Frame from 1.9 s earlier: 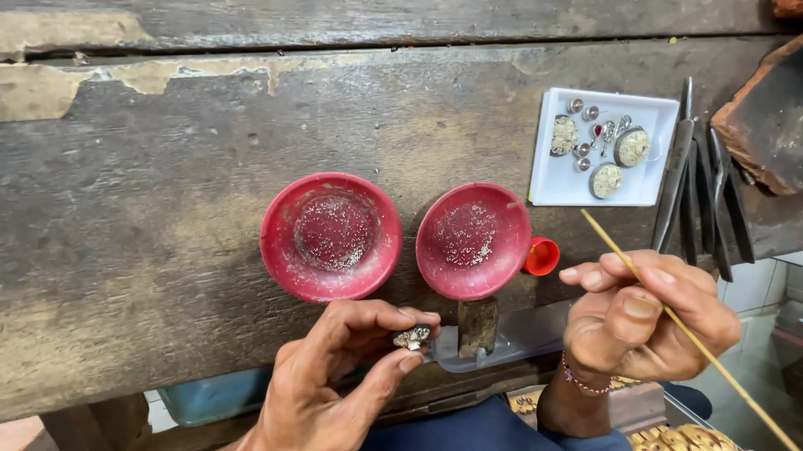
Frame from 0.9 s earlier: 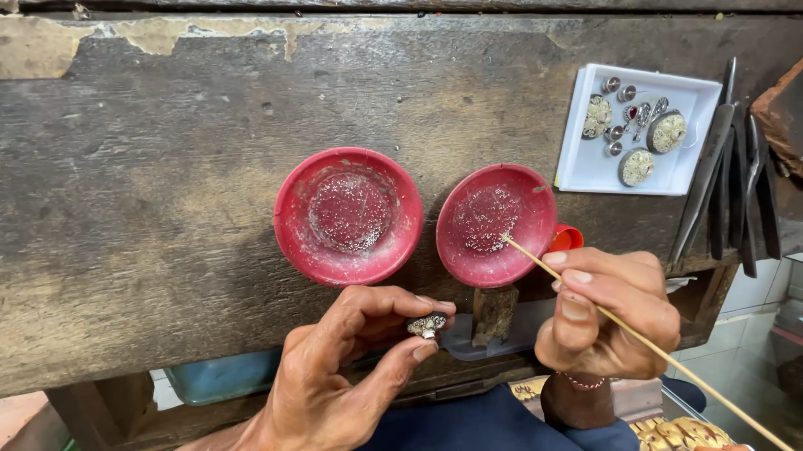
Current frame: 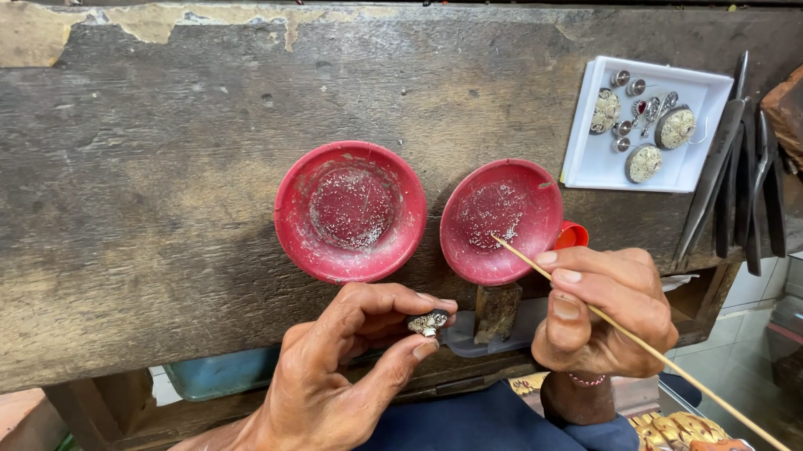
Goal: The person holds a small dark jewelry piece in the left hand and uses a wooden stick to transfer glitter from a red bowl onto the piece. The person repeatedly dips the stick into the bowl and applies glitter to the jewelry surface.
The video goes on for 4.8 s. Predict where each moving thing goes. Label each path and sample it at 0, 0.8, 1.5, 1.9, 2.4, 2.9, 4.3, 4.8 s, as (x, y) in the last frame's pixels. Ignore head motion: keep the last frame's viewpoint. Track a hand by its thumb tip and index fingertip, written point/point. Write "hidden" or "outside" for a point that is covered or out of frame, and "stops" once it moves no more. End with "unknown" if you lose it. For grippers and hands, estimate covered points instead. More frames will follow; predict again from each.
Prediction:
small dark oval jewelry piece: (428, 322) (426, 321) (390, 335) (386, 337) (382, 338) (385, 338) (396, 334) (417, 325)
thin wooden stick: (637, 341) (634, 341) (538, 349) (499, 342) (474, 348) (467, 347) (531, 372) (637, 332)
left hand: (428, 345)/(425, 302) (427, 344)/(421, 300) (393, 357)/(393, 315) (388, 357)/(387, 320) (382, 357)/(383, 323) (382, 356)/(384, 325) (400, 357)/(403, 318) (417, 347)/(414, 305)
right hand: (573, 289)/(575, 284) (572, 291)/(571, 286) (503, 318)/(516, 300) (462, 302)/(465, 295) (421, 306)/(435, 299) (414, 300)/(422, 294) (479, 337)/(492, 324) (581, 289)/(586, 288)

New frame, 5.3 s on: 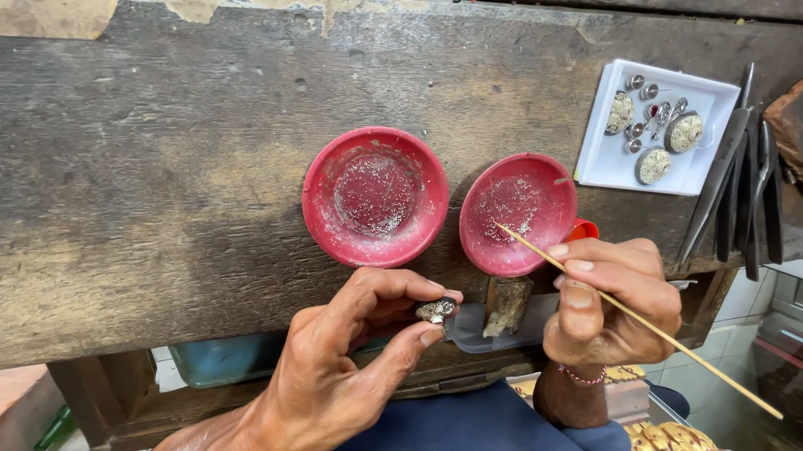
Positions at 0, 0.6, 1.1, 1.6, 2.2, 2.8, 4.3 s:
thin wooden stick: (639, 319) (642, 319) (624, 350) (621, 342) (618, 339) (617, 337) (614, 332)
right hand: (584, 280)/(587, 276) (588, 281)/(592, 275) (578, 335)/(572, 319) (566, 322)/(560, 310) (563, 321)/(555, 307) stops

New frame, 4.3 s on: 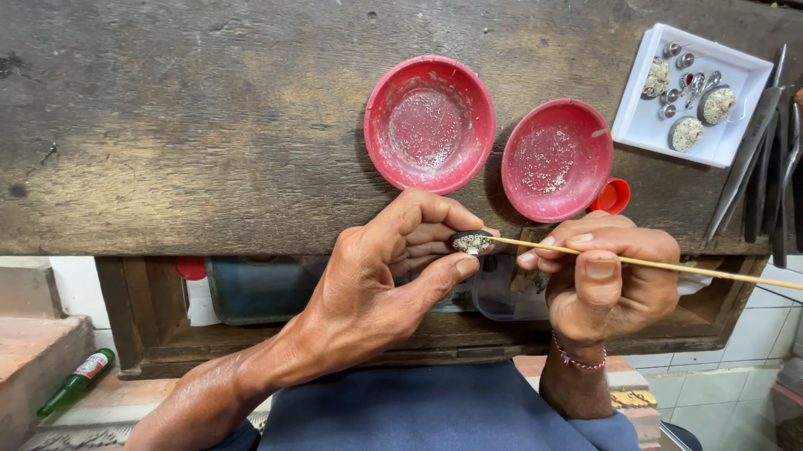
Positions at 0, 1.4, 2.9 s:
thin wooden stick: (647, 263) (693, 245) (649, 262)
right hand: (600, 249)/(586, 245) (651, 217)/(643, 214) (617, 249)/(603, 248)

